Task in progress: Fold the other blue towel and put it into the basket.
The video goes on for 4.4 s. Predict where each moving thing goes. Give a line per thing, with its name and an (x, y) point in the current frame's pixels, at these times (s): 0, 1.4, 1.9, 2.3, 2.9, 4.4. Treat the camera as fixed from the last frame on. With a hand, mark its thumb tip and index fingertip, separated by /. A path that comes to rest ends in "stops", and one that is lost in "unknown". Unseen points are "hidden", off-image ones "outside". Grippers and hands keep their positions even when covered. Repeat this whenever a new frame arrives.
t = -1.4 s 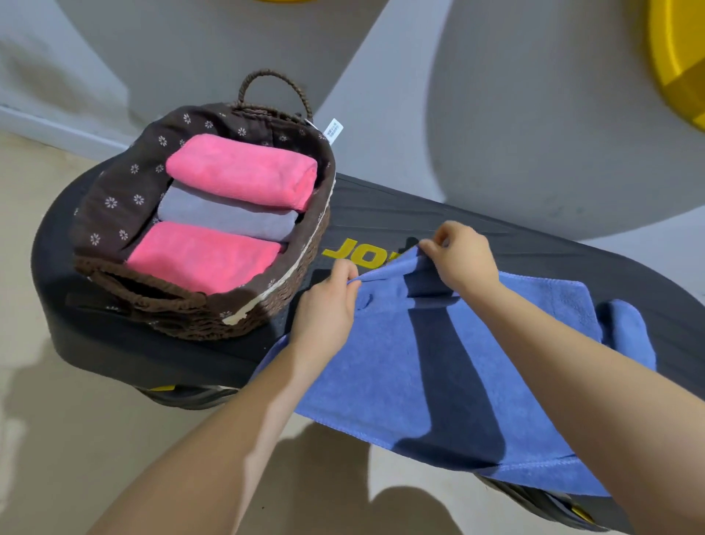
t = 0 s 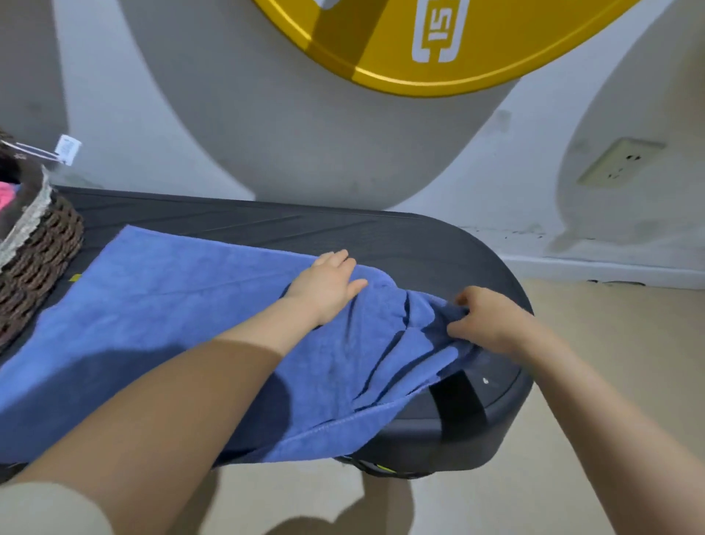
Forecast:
blue microfiber towel: (226, 320) (268, 350) (302, 326) (279, 317) (288, 334) (268, 337)
left hand: (361, 278)/(351, 255) (293, 255)/(309, 259) (347, 249)/(351, 202) (444, 354)/(437, 304) (450, 429)/(478, 372) (106, 236)/(117, 193)
right hand: (453, 330)/(461, 325) (458, 280)/(447, 281) (462, 253)/(481, 217) (501, 339)/(507, 316) (558, 402)/(550, 384) (213, 228)/(209, 214)

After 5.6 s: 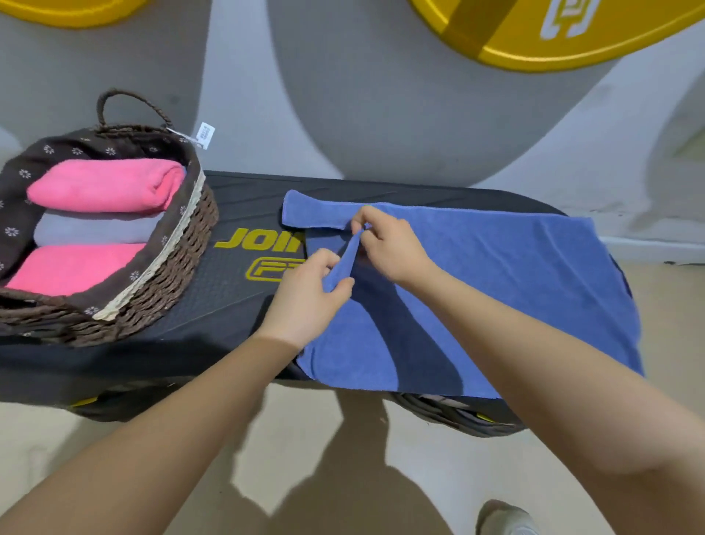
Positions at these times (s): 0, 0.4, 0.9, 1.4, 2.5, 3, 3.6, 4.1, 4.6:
blue microfiber towel: (474, 292) (525, 298) (525, 311) (509, 309) (517, 309) (520, 299) (536, 307) (531, 301) (521, 310)
left hand: (346, 277)/(340, 276) (588, 312)/(582, 304) (532, 264)/(540, 264) (482, 232)/(470, 211) (498, 238)/(493, 224) (524, 328)/(529, 295) (553, 347)/(533, 298) (543, 404)/(546, 347) (480, 334)/(431, 295)
right hand: (372, 237)/(358, 239) (566, 251)/(578, 236) (577, 270)/(578, 246) (591, 221)/(593, 235) (629, 253)/(622, 258) (632, 344)/(644, 346) (646, 352)/(674, 371) (572, 345)/(567, 304) (622, 351)/(621, 351)

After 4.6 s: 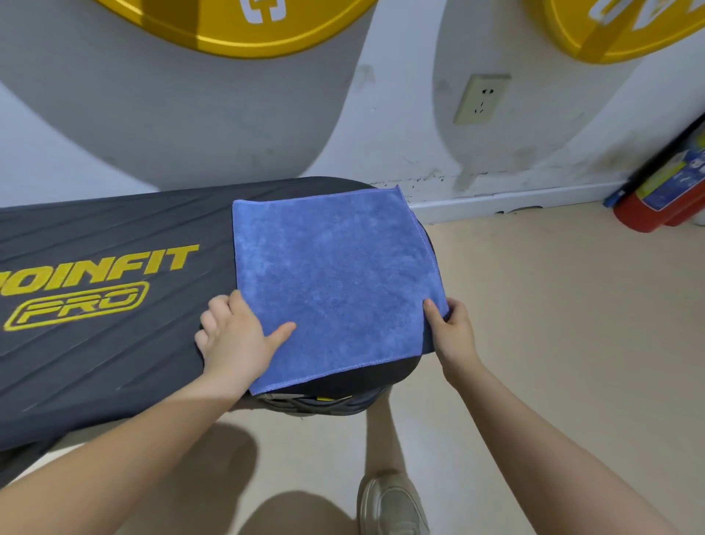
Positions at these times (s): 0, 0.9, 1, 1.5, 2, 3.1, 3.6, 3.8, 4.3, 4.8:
blue microfiber towel: (334, 287) (337, 252) (333, 245) (335, 232) (328, 238) (317, 237) (330, 228) (329, 229) (325, 235) (332, 235)
left hand: (292, 321)/(241, 295) (233, 275)/(245, 259) (226, 302)/(257, 261) (243, 210)/(258, 211) (244, 212)/(246, 230) (250, 189)/(245, 190) (255, 247)/(234, 248) (254, 257)/(230, 247) (295, 244)/(273, 209) (319, 224)/(296, 199)
right hand: (426, 302)/(432, 301) (445, 268)/(446, 257) (449, 269)/(443, 247) (421, 193)/(425, 212) (401, 195)/(411, 201) (377, 184)/(380, 185) (294, 243)/(298, 213) (292, 253)/(302, 212) (318, 233)/(324, 202) (399, 219)/(407, 224)

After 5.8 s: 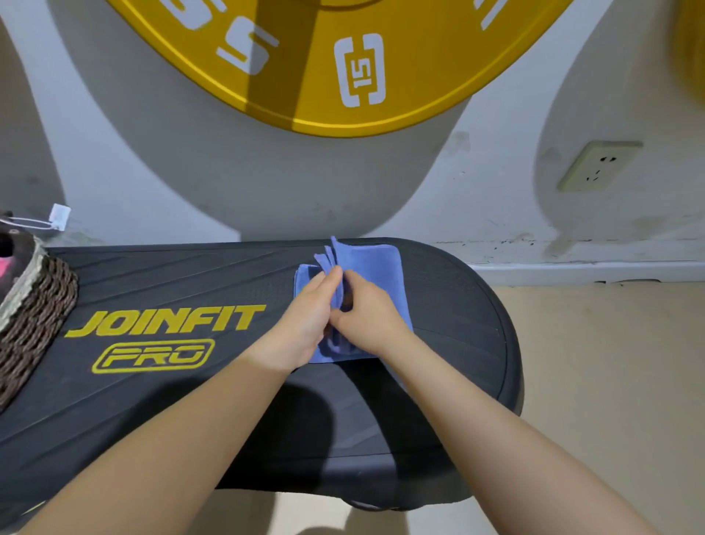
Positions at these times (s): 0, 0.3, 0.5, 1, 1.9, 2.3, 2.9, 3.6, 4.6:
blue microfiber towel: (358, 292) (341, 310) (345, 306) (356, 307) (318, 307) (323, 315) (243, 334) outside outside
left hand: (338, 271)/(356, 274) (313, 293)/(320, 278) (324, 284)/(326, 262) (355, 306)/(345, 274) (292, 270)/(302, 268) (335, 285)/(326, 267) (221, 319)/(206, 293) outside outside
right hand: (333, 304)/(335, 298) (357, 303)/(365, 274) (363, 304)/(384, 275) (378, 307)/(411, 294) (310, 308)/(315, 303) (328, 312)/(321, 305) (239, 358)/(275, 338) outside outside

